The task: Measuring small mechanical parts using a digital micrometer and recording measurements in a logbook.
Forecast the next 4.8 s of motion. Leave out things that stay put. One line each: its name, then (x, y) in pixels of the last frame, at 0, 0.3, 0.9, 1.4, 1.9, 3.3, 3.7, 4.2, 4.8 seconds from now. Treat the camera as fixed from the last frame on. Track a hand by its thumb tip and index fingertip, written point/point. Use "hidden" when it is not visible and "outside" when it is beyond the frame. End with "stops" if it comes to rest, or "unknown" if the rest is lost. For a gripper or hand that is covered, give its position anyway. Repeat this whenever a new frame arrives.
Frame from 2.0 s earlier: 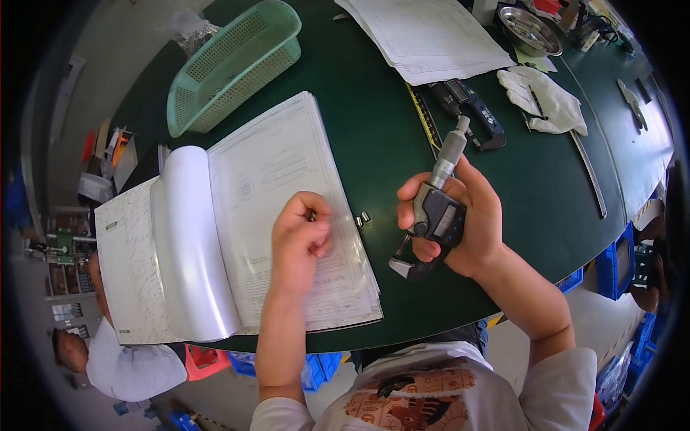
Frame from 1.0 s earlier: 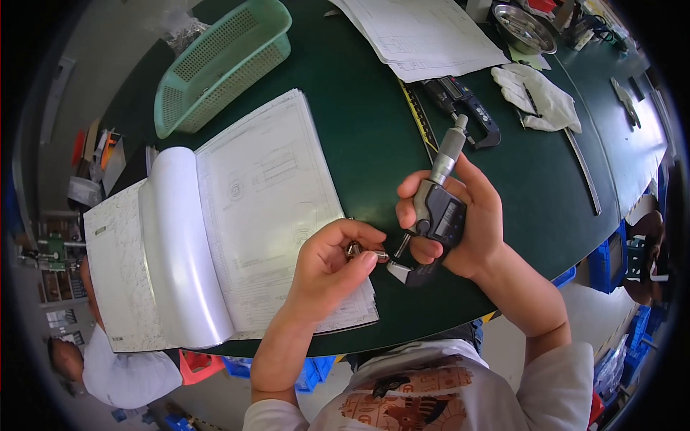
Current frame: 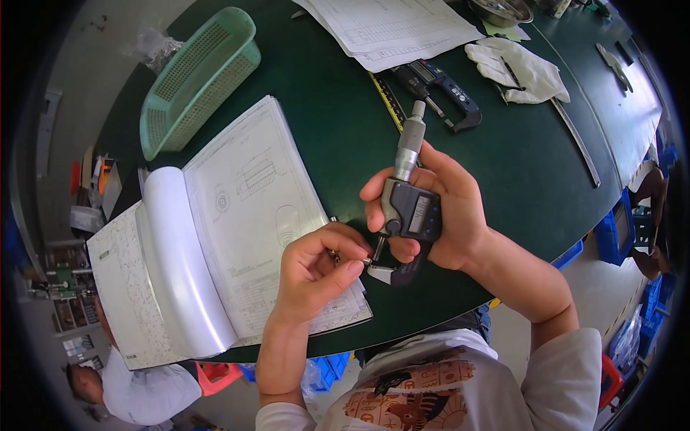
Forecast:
gray digital micrometer: (408, 205) (407, 205) (409, 205) (412, 202) (346, 176) (359, 151) (382, 151) (405, 163) (418, 195)
handful of small metal parts: (347, 258) (348, 259) (347, 252) hidden hidden hidden (282, 209) (303, 221) (332, 238)
left hand: (358, 267)/(359, 256) (360, 268)/(359, 257) (356, 264)/(355, 243) (286, 232)/(302, 225) (286, 225)/(285, 204) (267, 188)/(275, 176) (277, 196)/(280, 182) (312, 205)/(310, 197) (350, 235)/(354, 227)
right hand: (425, 140)/(372, 194) (424, 138)/(372, 199) (428, 135)/(376, 201) (431, 133)/(374, 189) (374, 119)/(332, 177) (389, 107)/(342, 150) (415, 105)/(360, 140) (429, 113)/(372, 144) (434, 137)/(386, 174)

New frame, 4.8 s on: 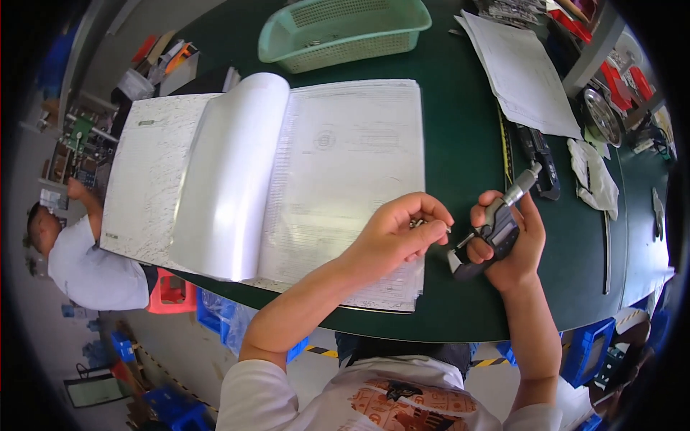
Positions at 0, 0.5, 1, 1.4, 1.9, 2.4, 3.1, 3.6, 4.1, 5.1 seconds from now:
handful of small metal parts: (423, 224) (423, 239) (421, 243) (417, 245) (417, 247) (422, 248) (425, 248) (425, 247) (419, 244) (420, 247)
left hand: (442, 229)/(445, 225) (437, 255)/(441, 243) (435, 251)/(436, 248) (440, 255)/(435, 254) (440, 260)/(434, 257) (438, 262)/(439, 254) (445, 261)/(446, 250) (443, 265)/(447, 253) (440, 257)/(441, 249) (434, 266)/(438, 252)
right hand: (527, 190)/(487, 197) (523, 195)/(485, 201) (524, 195)/(481, 204) (519, 195)/(478, 205) (522, 193)/(474, 208) (525, 191)/(474, 213) (532, 197)/(485, 213) (531, 195)/(484, 210) (529, 195)/(476, 209) (526, 191)/(475, 214)

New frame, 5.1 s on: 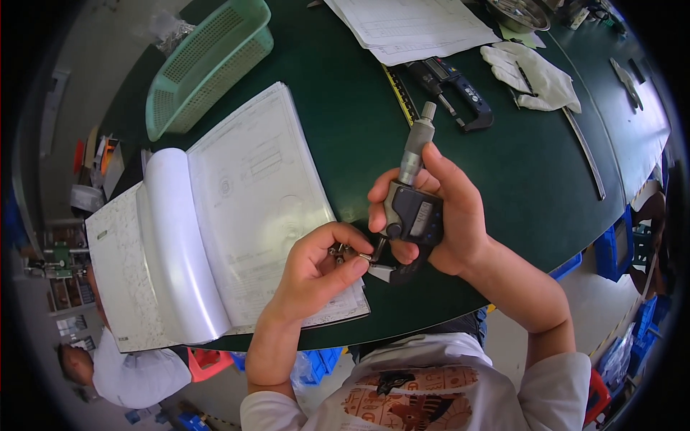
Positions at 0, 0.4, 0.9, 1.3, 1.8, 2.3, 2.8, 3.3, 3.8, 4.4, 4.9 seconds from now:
handful of small metal parts: (343, 253) (339, 243) (338, 237) (349, 245) (347, 245) (346, 252) (354, 257) (337, 253) stops
left hand: (365, 266)/(367, 249) (336, 238)/(345, 223) (346, 235)/(352, 218) (356, 248)/(364, 229) (359, 249)/(365, 229) (342, 242)/(358, 232) (352, 248)/(360, 242) (363, 256)/(367, 243) (364, 260)/(367, 248) (357, 250)/(359, 240) (359, 253)/(361, 241)

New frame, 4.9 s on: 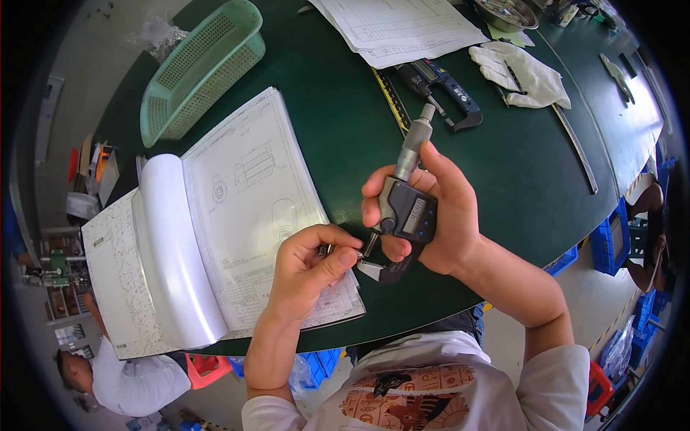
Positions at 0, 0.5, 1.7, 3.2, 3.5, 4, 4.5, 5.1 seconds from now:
gray digital micrometer: (406, 207) (406, 208) (405, 210) (420, 200) (419, 201) (422, 204) (420, 200) (418, 206)
handful of small metal parts: (329, 251) (331, 251) (334, 247) (319, 218) (313, 221) (322, 233) (332, 245) (337, 237)
left hand: (354, 253)/(355, 241) (354, 252)/(355, 243) (358, 249)/(364, 239) (328, 222)/(333, 194) (328, 221)/(340, 207) (332, 225)/(346, 213) (346, 243)/(353, 231) (348, 238)/(355, 226)
right hand: (432, 139)/(375, 192) (433, 139)/(373, 193) (431, 139)/(378, 196) (442, 139)/(392, 183) (442, 139)/(392, 183) (451, 138)/(395, 184) (438, 140)/(388, 177) (439, 144)/(389, 185)

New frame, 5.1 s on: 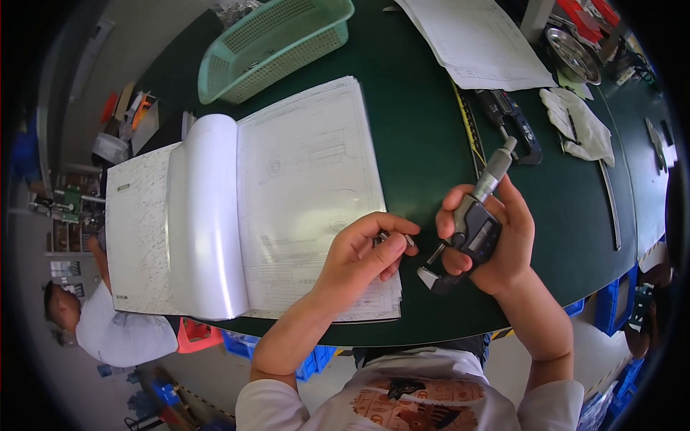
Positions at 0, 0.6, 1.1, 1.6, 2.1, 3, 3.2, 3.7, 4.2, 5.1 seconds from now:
gray digital micrometer: (474, 225) (474, 224) (471, 225) (467, 226) (465, 227) (466, 229) (466, 233) (475, 232) (476, 241) (460, 229)
handful of small metal parts: (391, 238) (387, 240) (387, 251) (388, 258) (386, 259) (387, 255) (386, 255) (395, 255) (397, 260) (387, 251)
left hand: (404, 241)/(410, 231) (405, 244)/(415, 231) (406, 264)/(412, 248) (405, 269)/(413, 255) (404, 274)/(412, 260) (406, 271)/(408, 256) (409, 278)/(411, 261) (421, 280)/(425, 267) (422, 282)/(423, 270) (414, 268)/(410, 255)
right hand: (503, 172)/(455, 199) (514, 167)/(457, 201) (510, 168)/(448, 206) (503, 163)/(446, 208) (499, 165)/(442, 214) (498, 165)/(440, 217) (498, 167)/(443, 217) (509, 171)/(457, 214) (511, 183)/(454, 223) (498, 168)/(437, 207)

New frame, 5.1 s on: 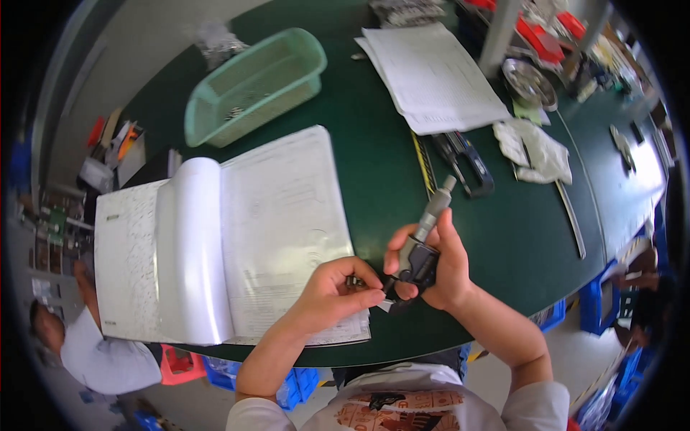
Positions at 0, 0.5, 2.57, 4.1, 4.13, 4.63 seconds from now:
gray digital micrometer: (417, 260) (397, 192) (334, 167) (409, 241) stops
handful of small metal parts: (356, 282) (216, 150) hidden (351, 271) stops
left hand: (380, 295)/(376, 285) (214, 132)/(223, 126) (183, 96)/(185, 96) (356, 274)/(357, 265) (357, 275)/(357, 266) (362, 282)/(360, 270)
right hand: (450, 206)/(396, 243) (415, 150)/(379, 171) (349, 138)/(313, 162) (436, 188)/(387, 224) (436, 188)/(387, 224) (439, 189)/(383, 232)

